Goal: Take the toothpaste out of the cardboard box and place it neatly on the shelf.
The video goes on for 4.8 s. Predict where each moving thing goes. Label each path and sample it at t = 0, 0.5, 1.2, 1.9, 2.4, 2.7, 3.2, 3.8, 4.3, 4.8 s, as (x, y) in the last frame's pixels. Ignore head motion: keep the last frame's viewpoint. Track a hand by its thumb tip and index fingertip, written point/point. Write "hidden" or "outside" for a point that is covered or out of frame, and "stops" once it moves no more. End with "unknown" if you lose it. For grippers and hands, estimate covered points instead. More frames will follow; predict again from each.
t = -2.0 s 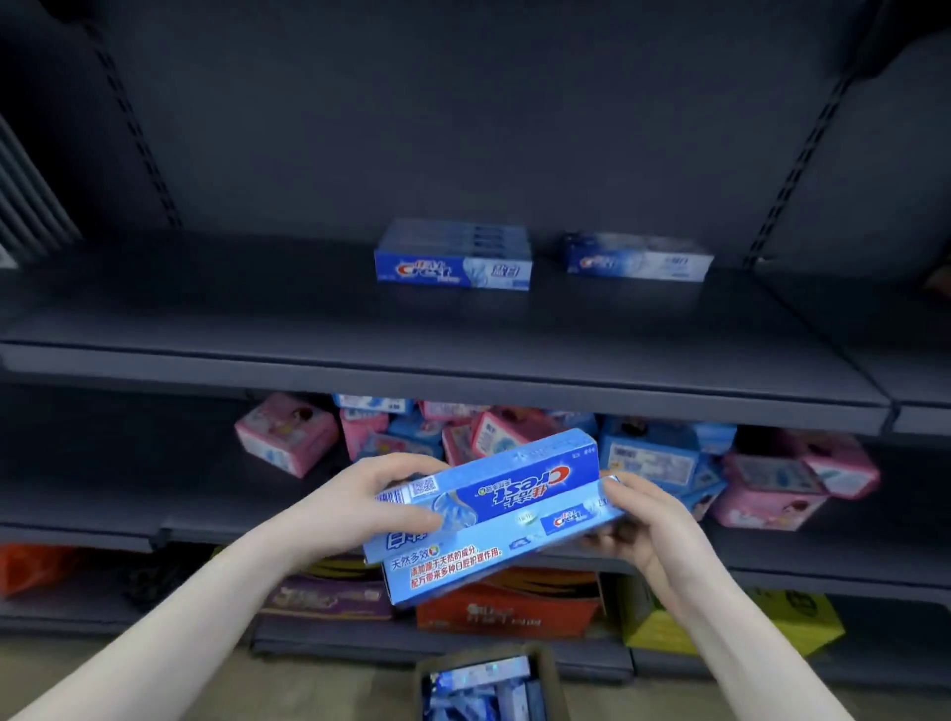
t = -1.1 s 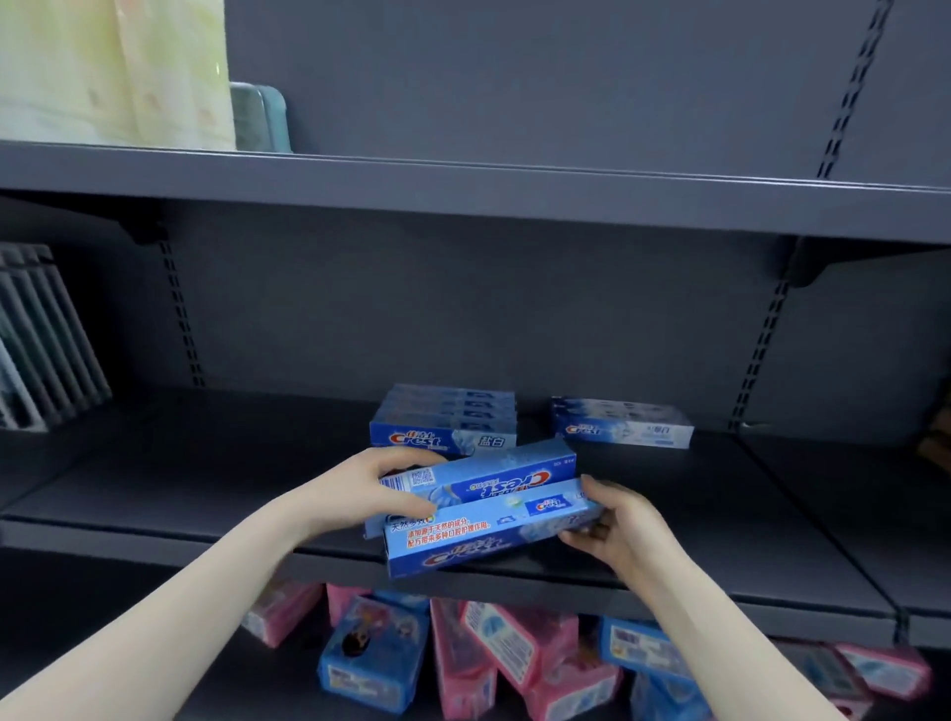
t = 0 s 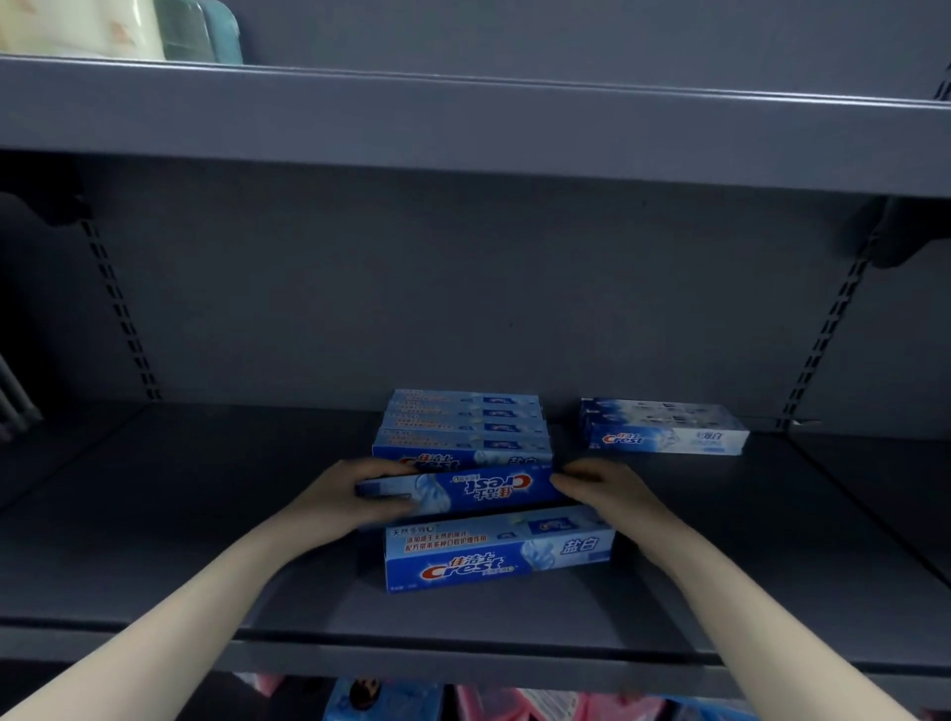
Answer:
blue Crest toothpaste box: (461, 488) (462, 453) (518, 413) (473, 431) (468, 481) (463, 483) (461, 473) stops
blue Crest toothpaste box: (498, 547) (498, 547) (498, 547) (498, 547) (498, 547) (498, 547) (498, 547) (492, 542) (462, 533) (462, 521)
left hand: (417, 506)/(427, 467) (407, 470)/(400, 416) (475, 458)/(454, 421) (422, 404)/(418, 380) (399, 486)/(392, 455) (395, 484)/(375, 446) (395, 475)/(360, 430) (417, 550)/(411, 497) (385, 554)/(383, 512) (386, 532)/(367, 485)
right hand: (547, 476)/(546, 475) (543, 469)/(538, 475) (523, 411)/(519, 409) (492, 440)/(484, 390) (536, 498)/(536, 461) (536, 499)/(548, 458) (531, 486)/(557, 438) (576, 556)/(574, 500) (550, 555)/(552, 513) (546, 538)/(564, 478)

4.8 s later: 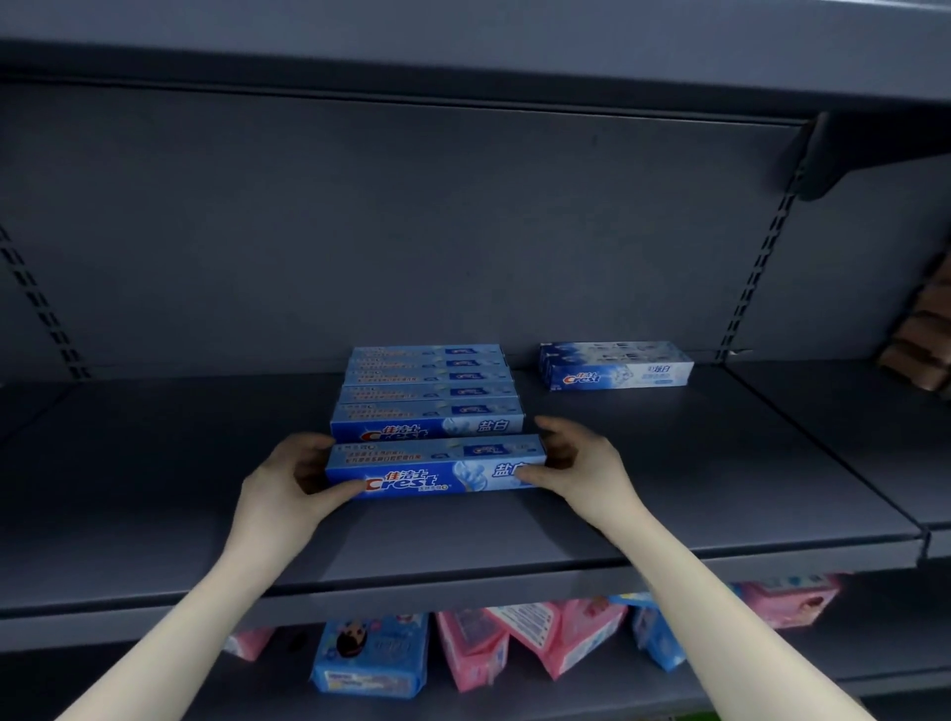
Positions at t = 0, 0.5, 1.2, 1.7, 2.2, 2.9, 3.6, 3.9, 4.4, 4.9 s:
blue Crest toothpaste box: (435, 467) (431, 446) stops
left hand: (361, 483)/(336, 440) (355, 468)/(323, 419) (350, 459)/(333, 415) (404, 527)/(359, 466) outside/(472, 671) outside outside outside outside outside
right hand: (517, 472)/(531, 416) (509, 458)/(511, 413) (502, 455)/(531, 391) (525, 522)/(548, 455) outside/(580, 651) outside outside outside outside outside

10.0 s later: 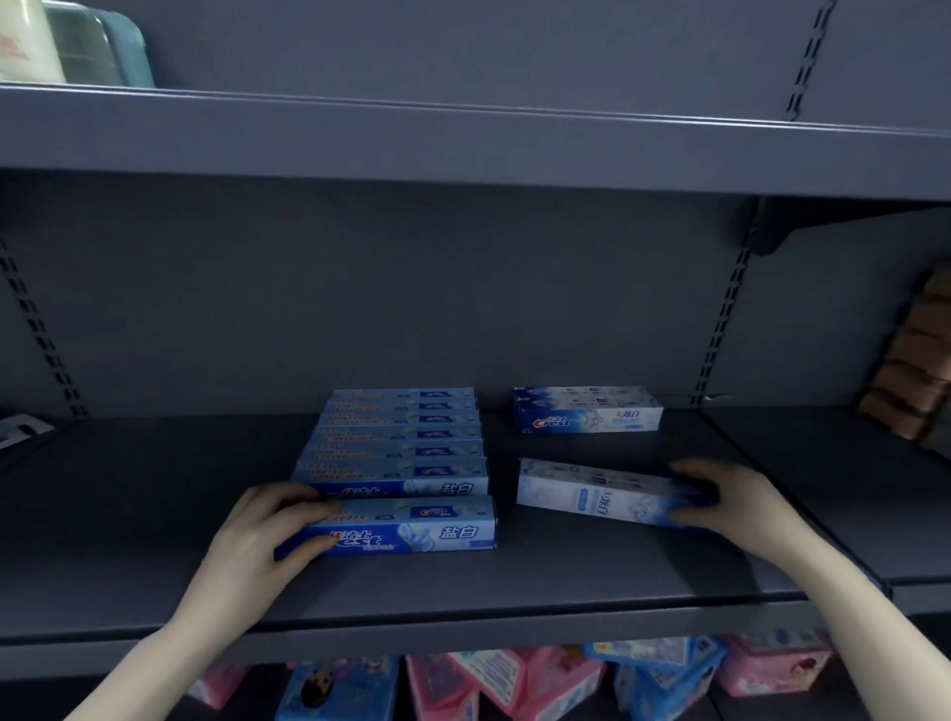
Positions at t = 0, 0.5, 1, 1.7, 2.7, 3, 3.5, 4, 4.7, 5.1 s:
blue Crest toothpaste box: (386, 528) (391, 511) stops
white and blue Crest toothpaste box: (611, 495) (616, 474) (622, 457) (640, 398) (619, 415) (626, 460) (626, 467) (644, 488) (642, 491) (611, 444)
left hand: (332, 529)/(336, 509) (345, 512)/(344, 494) (353, 505)/(343, 494) (355, 506)/(343, 490) (512, 465)/(489, 411) (620, 456)/(614, 391) (596, 469)/(584, 436) (604, 491)/(579, 455) (574, 530)/(582, 492) (548, 441)/(553, 414)
right hand: (671, 519)/(668, 467) (678, 488)/(675, 457) (673, 470)/(688, 451) (635, 346)/(643, 306) (628, 446)/(620, 410) (638, 474)/(618, 442) (664, 475)/(649, 447) (692, 488)/(687, 461) (702, 502)/(700, 476) (667, 450)/(655, 430)

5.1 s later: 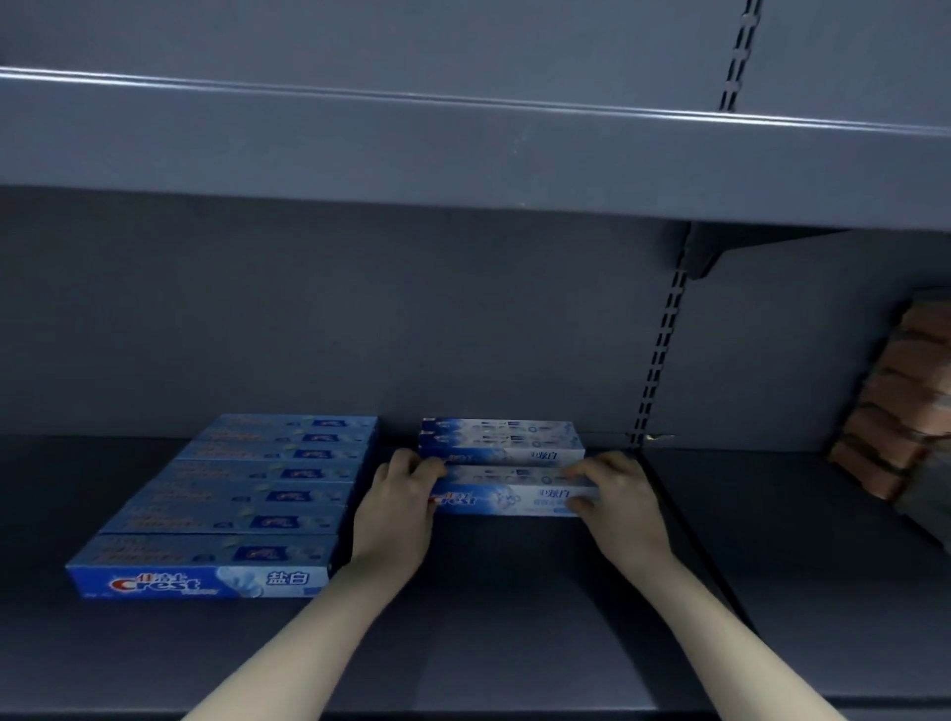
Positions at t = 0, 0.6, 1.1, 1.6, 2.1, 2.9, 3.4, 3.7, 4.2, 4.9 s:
white and blue Crest toothpaste box: (510, 492) (506, 472) stops
left hand: (431, 487)/(443, 454) (441, 471)/(441, 436) (473, 527)/(430, 452) outside/(394, 623) outside outside outside outside outside outside
right hand: (576, 502)/(564, 477) (569, 473)/(559, 440) (543, 520)/(578, 461) (474, 683)/(507, 608) outside outside outside outside outside outside

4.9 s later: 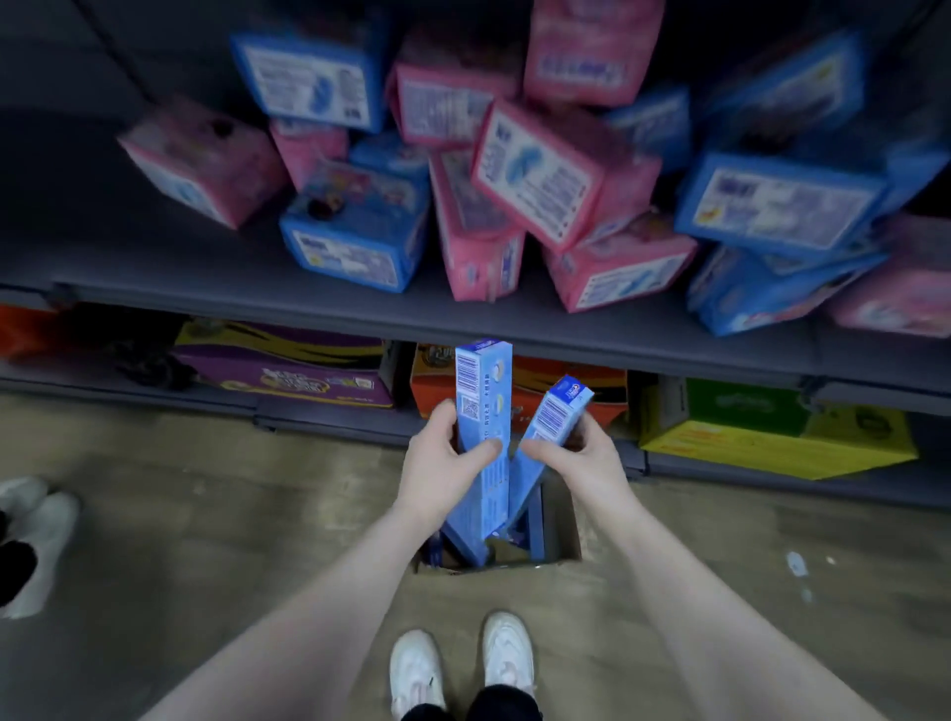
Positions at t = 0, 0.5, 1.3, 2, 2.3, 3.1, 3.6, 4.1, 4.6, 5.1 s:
blue Crest toothpaste box: (484, 439) (493, 267) hidden hidden hidden outside outside outside outside outside
blue Crest toothpaste box: (539, 453) (607, 267) hidden hidden hidden outside outside outside hidden hidden
left hand: (504, 442)/(491, 413) (541, 251)/(507, 215) unknown
right hand: (524, 443)/(537, 416) (566, 247)/(611, 173) unknown

